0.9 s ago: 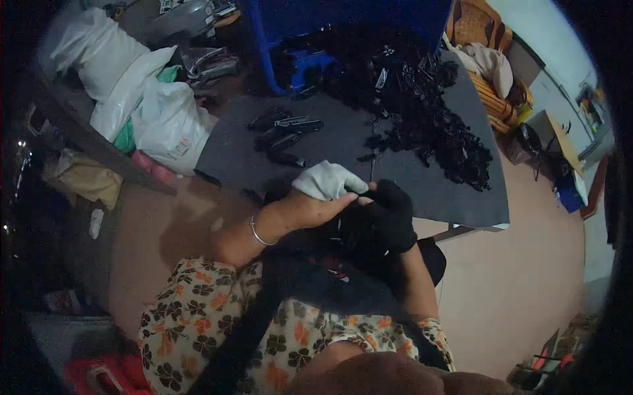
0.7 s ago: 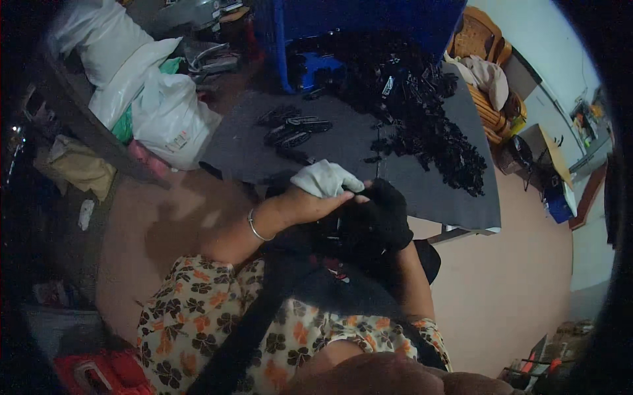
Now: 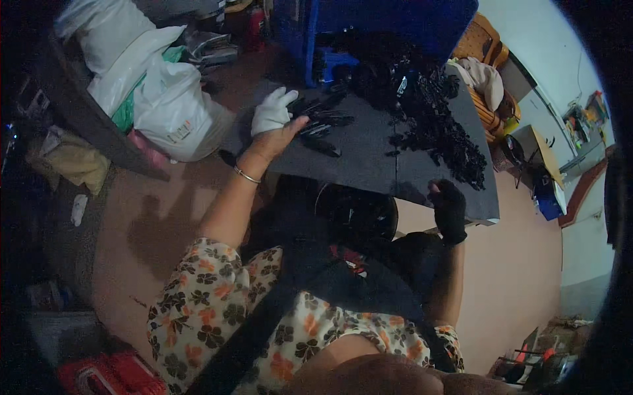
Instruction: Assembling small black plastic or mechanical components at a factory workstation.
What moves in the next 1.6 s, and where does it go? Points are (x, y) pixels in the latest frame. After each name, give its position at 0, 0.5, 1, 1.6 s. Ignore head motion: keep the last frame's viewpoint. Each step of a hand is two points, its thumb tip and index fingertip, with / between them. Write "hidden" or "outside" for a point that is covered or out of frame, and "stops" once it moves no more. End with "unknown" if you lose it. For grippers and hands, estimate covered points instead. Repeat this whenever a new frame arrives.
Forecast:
left hand: (307, 118)/(298, 95) (308, 144)/(306, 102) (304, 136)/(297, 120) (327, 84)/(309, 60)
right hand: (429, 185)/(429, 184) (415, 179)/(416, 166) outside outside

